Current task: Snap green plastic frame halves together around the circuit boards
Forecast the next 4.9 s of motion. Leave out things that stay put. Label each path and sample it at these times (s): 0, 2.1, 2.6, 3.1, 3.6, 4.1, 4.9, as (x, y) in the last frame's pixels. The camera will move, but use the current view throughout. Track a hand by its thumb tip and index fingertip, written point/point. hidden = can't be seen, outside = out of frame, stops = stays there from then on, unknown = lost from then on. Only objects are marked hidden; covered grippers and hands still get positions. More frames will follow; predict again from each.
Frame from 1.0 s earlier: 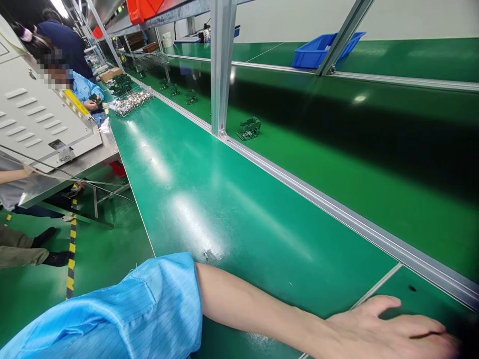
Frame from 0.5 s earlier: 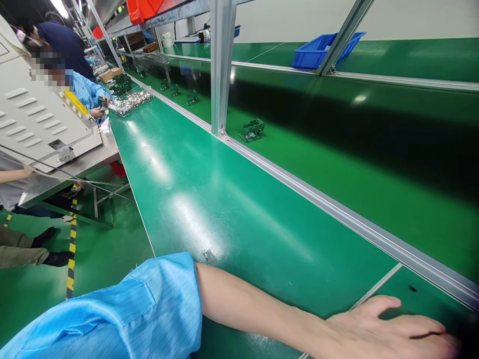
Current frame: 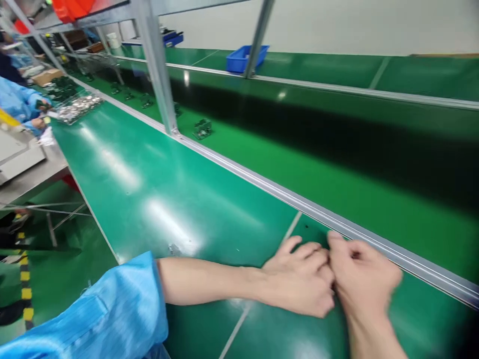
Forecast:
green plastic frame with circuit board: (203, 129) hidden hidden hidden (260, 334) (252, 350) outside
green plastic frame with circuit board: (177, 109) hidden hidden hidden outside outside outside
right hand: (330, 225)/(334, 257) (359, 313)/outside (365, 305)/(338, 289) (357, 256)/(376, 289) outside outside outside

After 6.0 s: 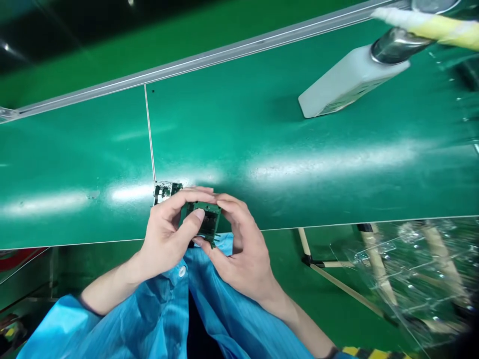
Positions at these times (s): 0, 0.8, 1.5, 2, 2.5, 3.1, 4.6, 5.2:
green plastic frame with circuit board: (202, 221) (190, 202) (180, 215) (196, 204) (194, 209) (197, 208) (200, 204) (200, 204)
green plastic frame with circuit board: (166, 192) (166, 199) (158, 208) (165, 206) (165, 213) (169, 209) (177, 212) (178, 215)
white swab stick with yellow tape: (430, 26) (430, 26) (430, 26) (430, 26) (430, 26) (430, 26) (430, 26) (465, 24)
left hand: (203, 208)/(218, 199) (168, 215)/(163, 180) (162, 233)/(157, 186) (170, 231)/(151, 185) (171, 235)/(155, 187) (171, 228)/(162, 186) (190, 216)/(189, 189) (192, 217)/(191, 191)
right hand: (200, 230)/(212, 200) (190, 210)/(186, 176) (184, 223)/(171, 188) (189, 218)/(200, 175) (192, 223)/(201, 177) (202, 223)/(207, 179) (279, 182)/(269, 164) outside

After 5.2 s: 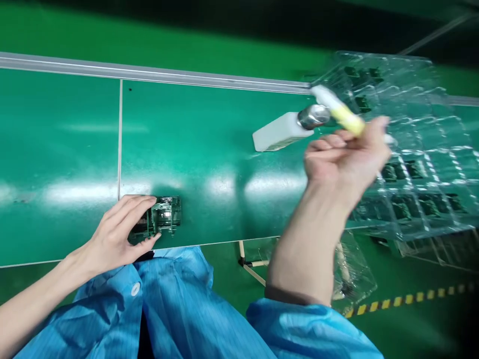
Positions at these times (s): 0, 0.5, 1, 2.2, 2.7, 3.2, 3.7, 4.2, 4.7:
green plastic frame with circuit board: (142, 223) (150, 227) (151, 229) (154, 231) (153, 231) (149, 228) (137, 215) (139, 215) (143, 218)
white swab stick with yellow tape: (346, 117) (218, 213) (197, 214) (203, 216) (197, 220) (206, 223) (227, 193) (223, 190) (223, 190)
left hand: (157, 226)/(161, 200) (161, 229)/(167, 204) (162, 230)/(167, 205) (164, 234)/(166, 205) (163, 233)/(166, 205) (160, 229)/(165, 205) (142, 254)/(131, 181) (139, 228)/(134, 196) (143, 239)/(137, 199)
right hand: (391, 97)/(357, 135) (225, 209)/(222, 211) (202, 214)/(199, 212) (210, 216)/(198, 218) (202, 222)/(192, 219) (210, 223)/(203, 221) (239, 214)/(245, 198) (176, 218)/(172, 188) (175, 228)/(171, 204)

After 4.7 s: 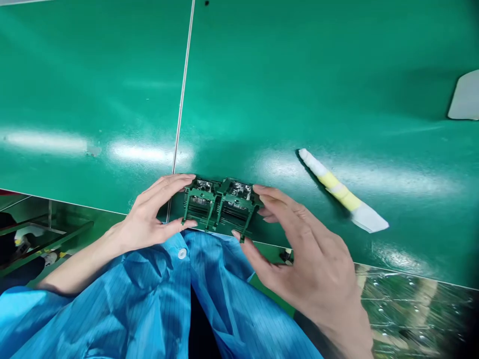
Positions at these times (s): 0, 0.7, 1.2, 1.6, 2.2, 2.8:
green plastic frame with circuit board: (237, 206) (229, 213) (235, 222) (268, 218) (276, 234) (258, 167)
green plastic frame with circuit board: (201, 202) (194, 205) (198, 209) (188, 185) (167, 203) (148, 168)
left hand: (196, 225)/(197, 179) (193, 228)/(192, 182) (194, 227)/(194, 185) (170, 200)/(173, 203) (156, 212)/(146, 225) (117, 154)/(168, 152)
right hand: (242, 226)/(245, 195) (234, 227)/(242, 191) (239, 232)/(255, 202) (266, 241)/(264, 244) (265, 239)/(284, 263) (287, 163)/(226, 149)

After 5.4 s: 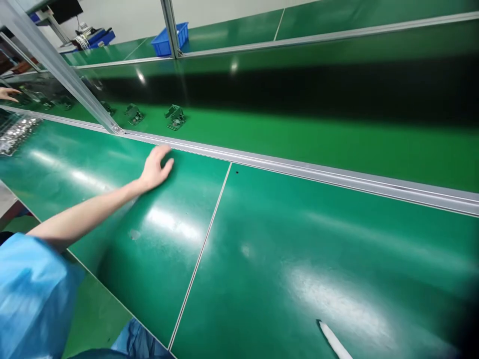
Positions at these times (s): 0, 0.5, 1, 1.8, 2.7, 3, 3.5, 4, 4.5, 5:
green plastic frame with circuit board: (176, 118) (163, 115) (150, 129) outside outside outside outside outside stops
green plastic frame with circuit board: (134, 114) (134, 114) (140, 115) (207, 315) (207, 317) (208, 319) (205, 323) (200, 319) (200, 319) (191, 320)
left hand: (175, 159)/(174, 148) (169, 113)/(161, 107) (158, 129)/(143, 121) (183, 310)/(205, 266) (212, 310)/(212, 301) (214, 312)/(214, 302) (213, 317)/(211, 306) (181, 354)/(198, 271) (198, 305)/(213, 286) (200, 306)/(207, 299)

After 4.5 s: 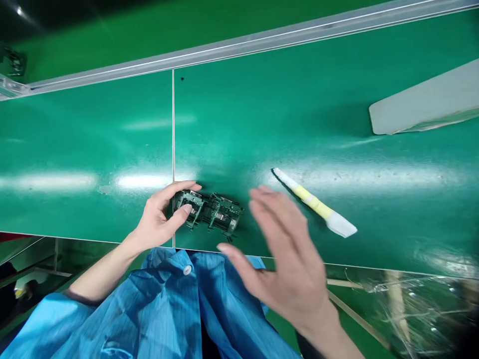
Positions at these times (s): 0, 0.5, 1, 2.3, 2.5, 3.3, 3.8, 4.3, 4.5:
green plastic frame with circuit board: (225, 214) (225, 214) (225, 214) (225, 214) (225, 214) (231, 234) (218, 247) (225, 231) (227, 230)
green plastic frame with circuit board: (192, 207) (184, 211) (183, 229) (187, 237) (184, 238) (195, 226) (184, 230) (185, 230) (194, 242)
left hand: (189, 203)/(196, 183) (190, 202)/(193, 194) (191, 218)/(189, 203) (187, 219)/(192, 204) (189, 274)/(186, 200) (192, 242)/(194, 196) (185, 251)/(188, 199) (191, 251)/(180, 200) (193, 254)/(199, 208)
right hand: (226, 230)/(245, 195) (185, 226)/(194, 195) (185, 237)/(190, 209) (190, 245)/(200, 214) (188, 246)/(190, 211) (230, 247)/(237, 212) (211, 256)/(218, 220) (222, 247)/(241, 205) (221, 242)/(238, 198)

